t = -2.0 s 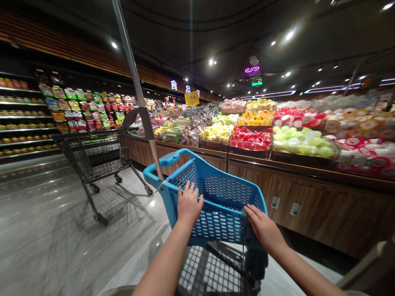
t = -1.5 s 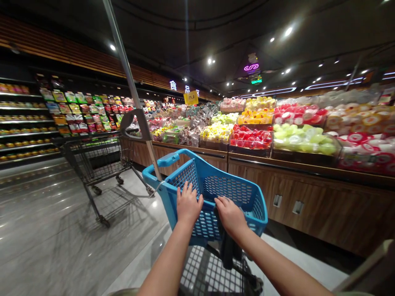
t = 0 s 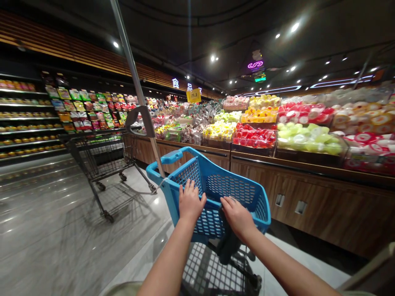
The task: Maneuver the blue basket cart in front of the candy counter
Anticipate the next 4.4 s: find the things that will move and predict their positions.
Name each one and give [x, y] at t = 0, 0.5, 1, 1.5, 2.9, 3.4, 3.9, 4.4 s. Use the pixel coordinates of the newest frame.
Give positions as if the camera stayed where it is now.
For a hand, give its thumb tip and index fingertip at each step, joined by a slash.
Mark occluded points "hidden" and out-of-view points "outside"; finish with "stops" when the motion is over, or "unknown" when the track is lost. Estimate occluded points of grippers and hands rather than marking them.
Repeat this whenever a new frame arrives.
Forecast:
dark teal cloth: [229, 243] [252, 251] [255, 257] [256, 263] [255, 266] [224, 248] [236, 274] [230, 280]
left hand: [203, 193]/[200, 188] [203, 193]/[199, 187] [203, 191]/[198, 191] [193, 189]/[193, 187] [185, 189]/[184, 180] [202, 223]/[198, 203] [197, 219]/[196, 199] [198, 215]/[196, 197]
right hand: [225, 208]/[220, 199] [245, 219]/[238, 207] [240, 220]/[236, 208] [249, 230]/[238, 218] [244, 230]/[237, 227] [226, 237]/[217, 227] [241, 235]/[231, 227] [217, 247]/[207, 235]

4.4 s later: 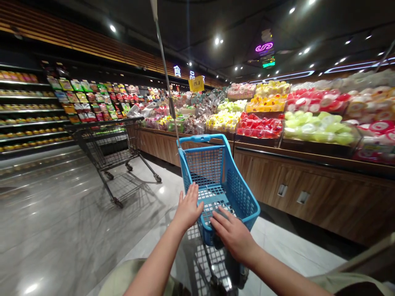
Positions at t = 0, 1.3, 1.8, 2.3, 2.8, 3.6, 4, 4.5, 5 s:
dark teal cloth: [231, 259] [241, 257] [237, 226] [232, 254] [230, 227] [254, 234] [251, 236] [255, 259] [257, 225]
left hand: [201, 202]/[199, 185] [193, 203]/[194, 185] [197, 202]/[197, 185] [197, 202]/[196, 185] [200, 202]/[199, 184] [200, 202]/[199, 185] [198, 196]/[193, 180] [199, 195]/[193, 179] [204, 194]/[199, 177]
right hand: [219, 230]/[209, 220] [237, 228]/[229, 220] [235, 221]/[228, 213] [230, 227]/[224, 217] [227, 221]/[222, 218] [248, 216]/[240, 210] [248, 217]/[242, 212] [243, 231]/[236, 226] [246, 204]/[239, 202]

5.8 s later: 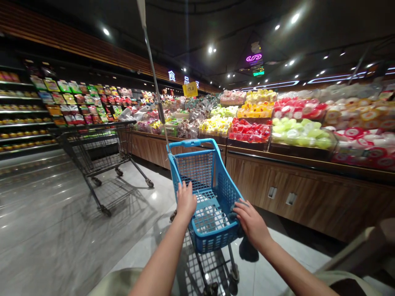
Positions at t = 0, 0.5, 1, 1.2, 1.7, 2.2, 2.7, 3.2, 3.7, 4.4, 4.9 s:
dark teal cloth: [247, 244] [237, 263] [217, 241] [220, 262] [260, 234] [210, 271] [237, 232] [215, 272] [241, 242] [219, 267] [236, 233]
left hand: [193, 195]/[190, 183] [191, 196]/[187, 183] [191, 197]/[189, 185] [192, 197]/[189, 184] [197, 196]/[194, 186] [194, 198]/[192, 187] [197, 198]/[195, 187] stops
right hand: [239, 215]/[234, 211] [233, 228]/[228, 216] [214, 235]/[207, 226] [224, 233]/[215, 225] [230, 225]/[225, 219] [215, 241]/[206, 231] [240, 223]/[234, 216] [215, 239]/[208, 230] [235, 225]/[229, 219] [222, 237]/[215, 228] [239, 225]/[233, 220]

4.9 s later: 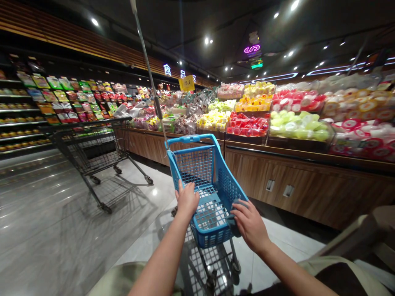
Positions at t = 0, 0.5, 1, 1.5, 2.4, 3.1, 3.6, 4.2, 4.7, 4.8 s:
dark teal cloth: [235, 225] [209, 267] [242, 246] [223, 234] [223, 229] [236, 233] [206, 265] [242, 251] [243, 233] [241, 235]
right hand: [237, 217]/[231, 213] [205, 236]/[198, 227] [236, 221]/[228, 215] [226, 226]/[219, 219] [221, 233]/[215, 227] [239, 225]/[233, 219] [204, 238]/[197, 230] [234, 227]/[226, 220] [242, 217]/[234, 211] [239, 219]/[232, 213]

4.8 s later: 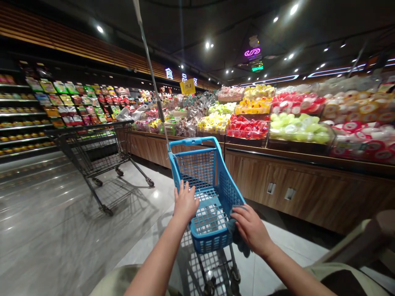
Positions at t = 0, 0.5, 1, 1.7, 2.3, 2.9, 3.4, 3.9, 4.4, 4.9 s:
blue basket cart: [207, 196] [201, 198] [201, 195] [209, 193] [219, 198] [224, 201] [222, 202] [220, 201] stops
dark teal cloth: [239, 238] [238, 265] [236, 235] [210, 261] [235, 205] [218, 266] [235, 218] [213, 236] [218, 246] [224, 214]
left hand: [197, 199]/[196, 188] [211, 228]/[209, 211] [204, 219]/[204, 202] [190, 202]/[183, 186] [198, 209]/[192, 189] [191, 212]/[192, 189] [194, 204]/[190, 187] [197, 210]/[192, 194] [194, 212]/[188, 195] [197, 213]/[191, 195]
right hand: [237, 223]/[230, 216] [234, 237]/[225, 232] [226, 217]/[222, 217] [206, 238]/[198, 232] [234, 198]/[229, 197] [216, 240]/[209, 234] [235, 211]/[229, 209] [215, 226]/[208, 221] [223, 222]/[213, 217] [224, 216]/[218, 211]

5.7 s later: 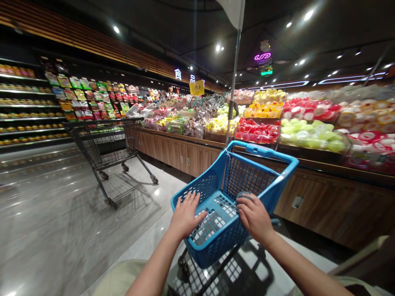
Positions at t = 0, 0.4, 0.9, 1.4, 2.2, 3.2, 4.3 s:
dark teal cloth: [243, 200] [224, 246] [256, 191] [241, 205] [258, 207] [257, 217] [248, 232]
right hand: [240, 210]/[235, 209] [227, 226]/[221, 220] [257, 199]/[253, 196] [242, 214]/[235, 209] [255, 200]/[249, 196] [254, 201]/[248, 197] [245, 213]/[238, 209]

